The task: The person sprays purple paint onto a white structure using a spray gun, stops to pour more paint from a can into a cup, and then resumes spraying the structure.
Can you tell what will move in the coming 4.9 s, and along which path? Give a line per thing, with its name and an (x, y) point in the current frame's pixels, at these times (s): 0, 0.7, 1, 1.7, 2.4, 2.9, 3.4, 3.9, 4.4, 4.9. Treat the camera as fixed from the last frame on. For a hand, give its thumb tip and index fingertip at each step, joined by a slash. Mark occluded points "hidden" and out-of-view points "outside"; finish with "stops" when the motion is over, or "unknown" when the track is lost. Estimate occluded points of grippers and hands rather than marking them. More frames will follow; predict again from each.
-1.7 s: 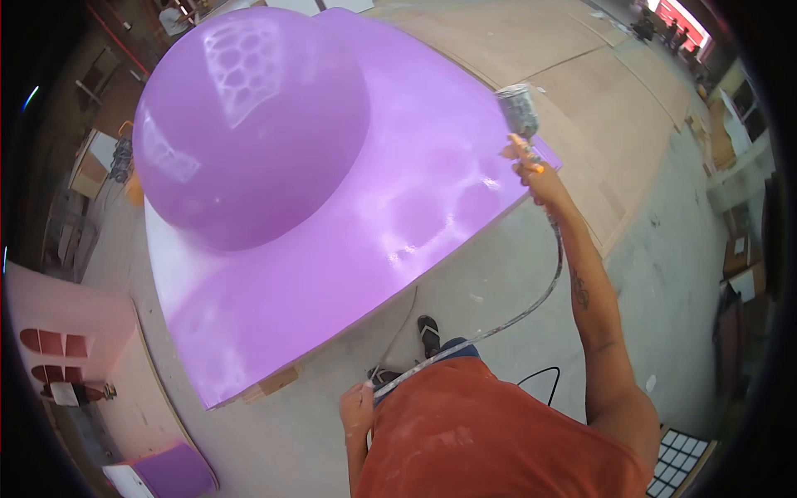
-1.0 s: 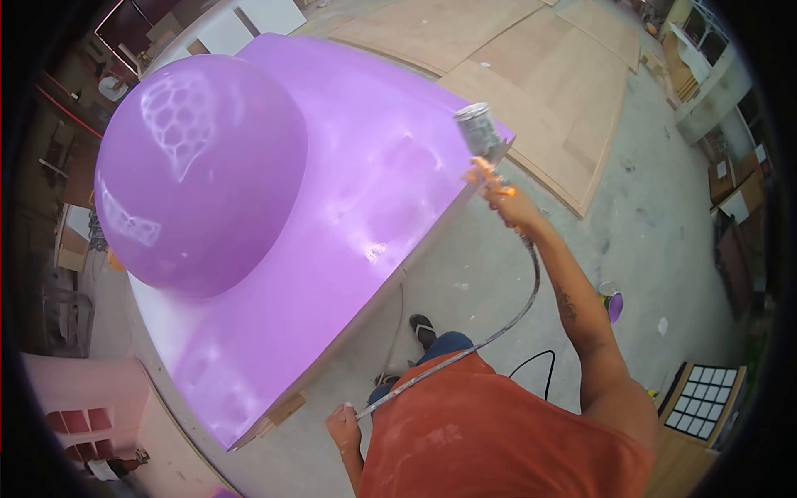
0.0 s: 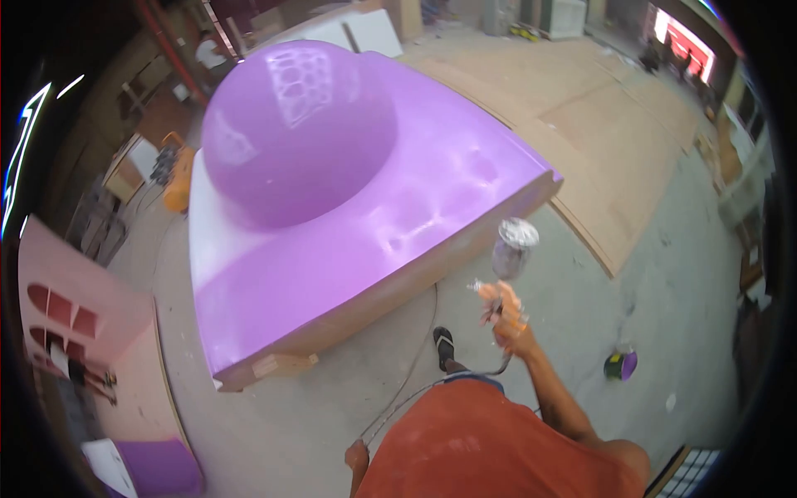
orange spray gun with metal cup: (507, 284) (334, 432) (280, 429) (198, 423) (148, 392) (137, 350) (135, 326) (126, 295) (147, 263) (173, 257)
paint-spattered air hose: (426, 388) (331, 479) (311, 468) (257, 454) (162, 406) (158, 379) (141, 332) (116, 289) (157, 272) (153, 251)
left hand: (359, 439)/(365, 452) outside (292, 479)/(293, 481) (243, 478)/(249, 485) (146, 418)/(144, 418) (148, 370)/(148, 373) (126, 312)/(125, 315) (105, 249)/(107, 255) (137, 229)/(135, 231) (136, 217)/(137, 219)
right hand: (493, 319)/(498, 284) (345, 463)/(331, 443) (280, 458)/(275, 440) (197, 441)/(197, 434) (147, 406)/(147, 401) (134, 363)/(137, 359) (131, 331)/(134, 328) (123, 296)/(126, 294) (150, 258)/(156, 260) (177, 250)/(182, 253)

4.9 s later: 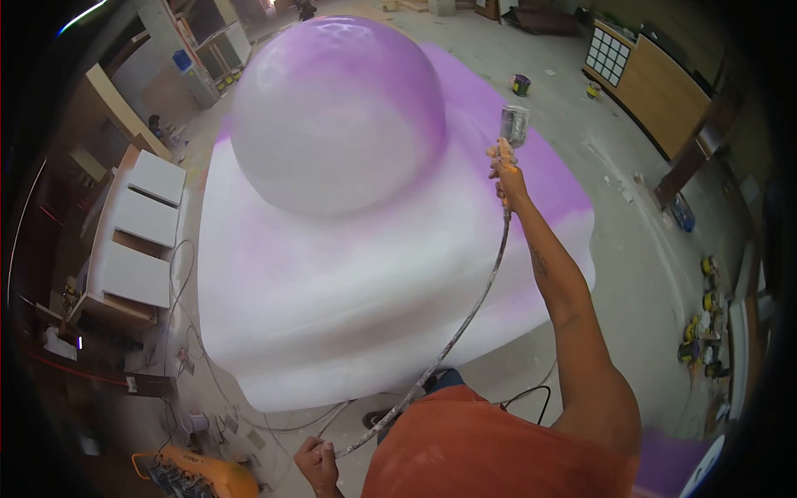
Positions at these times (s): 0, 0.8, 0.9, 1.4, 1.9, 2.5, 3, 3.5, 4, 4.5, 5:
orange spray gun with metal cup: (508, 149) (489, 159) (483, 160) (468, 166) (489, 164) (558, 106) (556, 99) (556, 106) (558, 124) (557, 126) (529, 90)
paint-spattered air hose: (453, 341) (440, 349) (442, 353) (456, 353) (464, 363) (590, 268) (585, 247) (622, 223) (621, 203) (617, 202) (604, 182)
left hand: (330, 444)/(331, 453) (276, 441)/(285, 447) (269, 445)/(282, 454) (314, 466)/(311, 461) (291, 411)/(293, 415) (491, 350)/(483, 364) (519, 364)/(510, 364) (595, 334)/(586, 332) (605, 289)/(598, 286) (615, 283)/(609, 281) (623, 268)/(616, 266)
right hand: (493, 161)/(493, 166) (477, 173)/(483, 181) (472, 178)/(478, 186) (459, 185)/(460, 191) (485, 186)/(481, 195) (566, 126)/(564, 130) (566, 114)/(563, 119) (574, 118)/(570, 122) (579, 132)/(578, 136) (573, 136)/(574, 139) (540, 105)/(537, 107)

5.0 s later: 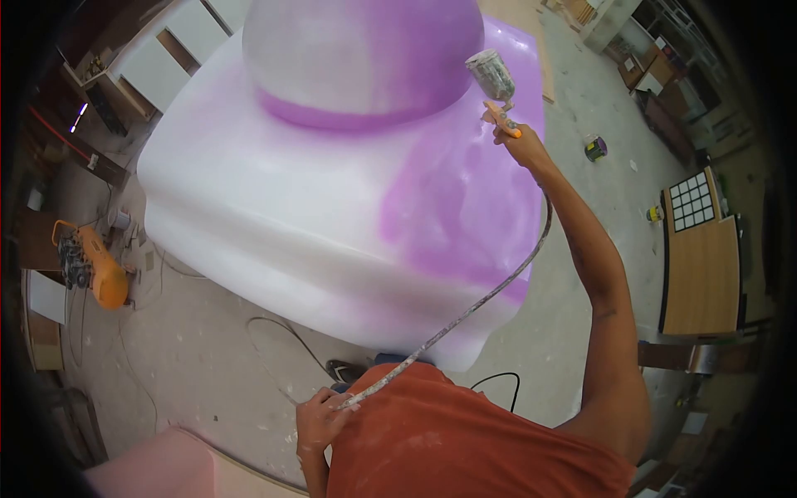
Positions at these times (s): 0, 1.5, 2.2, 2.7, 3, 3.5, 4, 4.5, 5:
orange spray gun with metal cup: (499, 106) (491, 105) (420, 173) (468, 113) (468, 116) (437, 127) (502, 121) (431, 190) (425, 211)
paint-spattered air hose: (478, 305) (469, 306) (435, 367) (432, 330) (431, 336) (416, 352) (431, 338) (435, 379) (425, 394)
left hand: (353, 408)/(347, 397) (346, 405)/(337, 395) (297, 421)/(289, 415) (305, 417)/(296, 410) (302, 418)/(293, 413) (285, 423)/(278, 418) (303, 418)/(297, 410) (292, 414)/(284, 406) (286, 418)/(281, 411)
right hand: (497, 135)/(497, 137) (486, 137)/(493, 143) (438, 210)/(448, 215) (462, 142)/(465, 151) (461, 143)/(469, 149) (436, 157)/(440, 164) (488, 143)/(489, 157) (447, 230)/(452, 232) (441, 252)/(449, 253)

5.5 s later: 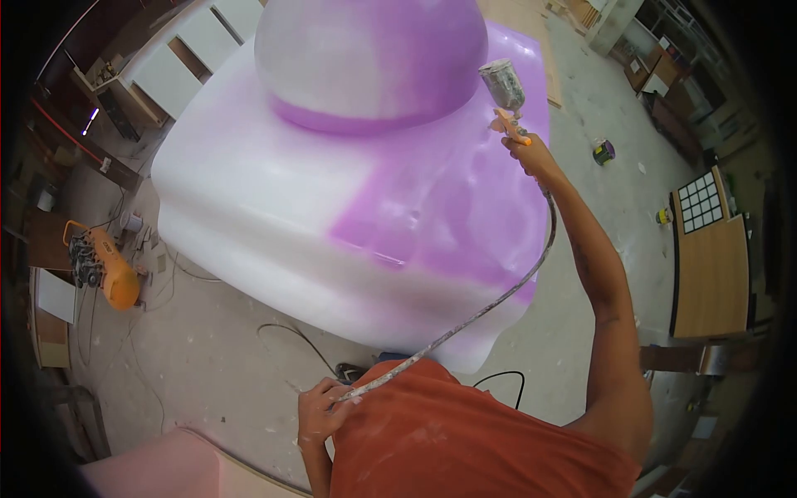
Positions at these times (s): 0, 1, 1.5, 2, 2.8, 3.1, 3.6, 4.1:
orange spray gun with metal cup: (509, 115) (502, 269) (509, 186) (548, 128) (410, 323) (295, 360) (221, 293) (188, 250)
paint-spattered air hose: (483, 311) (468, 417) (469, 385) (464, 321) (295, 401) (253, 422) (177, 354) (155, 317)
left hand: (357, 400)/(350, 391) (326, 433)/(320, 427) (350, 450)/(343, 446) (345, 432)/(338, 428) (286, 367)/(300, 366) (261, 379)/(281, 383) (215, 320)/(229, 321) (199, 275)/(214, 280)
right hand: (505, 142)/(508, 148) (513, 304)/(506, 301) (504, 218)/(510, 224) (536, 153)/(527, 145) (351, 377)/(352, 325) (268, 392)/(282, 352) (214, 336)/(216, 300) (182, 279)/(183, 253)

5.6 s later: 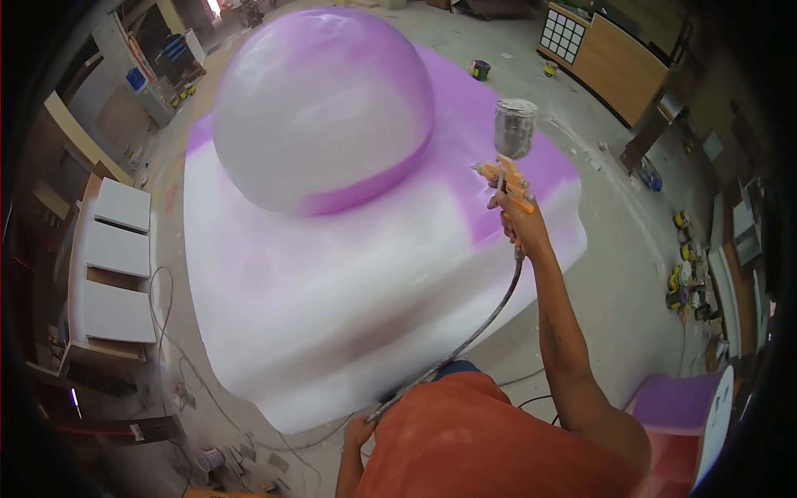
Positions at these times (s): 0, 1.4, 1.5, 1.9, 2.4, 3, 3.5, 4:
orange spray gun with metal cup: (509, 166) (377, 230) (380, 227) (481, 166) (438, 196) (455, 171) (455, 158) (403, 168)
paint-spattered air hose: (473, 339) (397, 387) (401, 385) (446, 337) (436, 365) (445, 351) (449, 346) (435, 357)
left hand: (377, 418)/(369, 419) (342, 472)/(339, 480) (343, 471)/(340, 478) (364, 434)/(359, 442) (352, 444)/(347, 455) (360, 436)/(353, 444) (369, 432)/(364, 438) (355, 439)/(349, 445)
right hand: (498, 194)/(494, 192) (372, 261)/(383, 275) (376, 258)/(386, 271) (466, 185)/(470, 197) (432, 226)/(440, 240) (447, 200)/(454, 214) (448, 190)/(453, 202) (399, 205)/(410, 218)

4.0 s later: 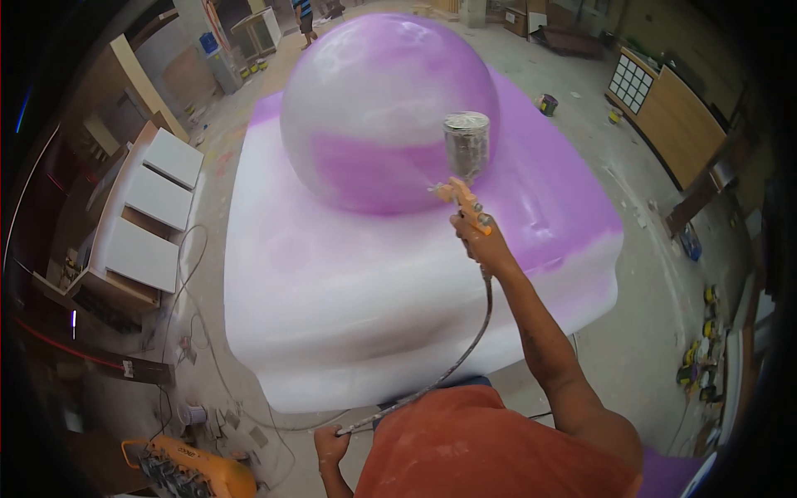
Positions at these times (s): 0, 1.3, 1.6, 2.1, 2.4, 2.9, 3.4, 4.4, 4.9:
orange spray gun with metal cup: (464, 184) (485, 123) (519, 90) (407, 84) (482, 75) (409, 58) (454, 29) outside outside
paint-spattered air hose: (448, 372) (466, 350) (492, 328) (442, 326) (476, 319) (451, 314) (466, 288) (449, 249) (426, 229)
left hand: (349, 431)/(341, 435) (337, 417)/(332, 419) (373, 405)/(359, 409) (337, 410)/(324, 419) (354, 398)/(340, 407) (344, 401)/(330, 410) (343, 388)/(331, 398) (338, 371)/(325, 384) (333, 365)/(322, 377)
right hand: (453, 218)/(461, 233) (471, 158)/(481, 169) (507, 119)/(513, 133) (400, 123)/(410, 131) (473, 107)/(478, 115) (402, 91)/(412, 101) (445, 56)/(453, 62) (394, 13)/(397, 14) (353, 2)/(355, 2)

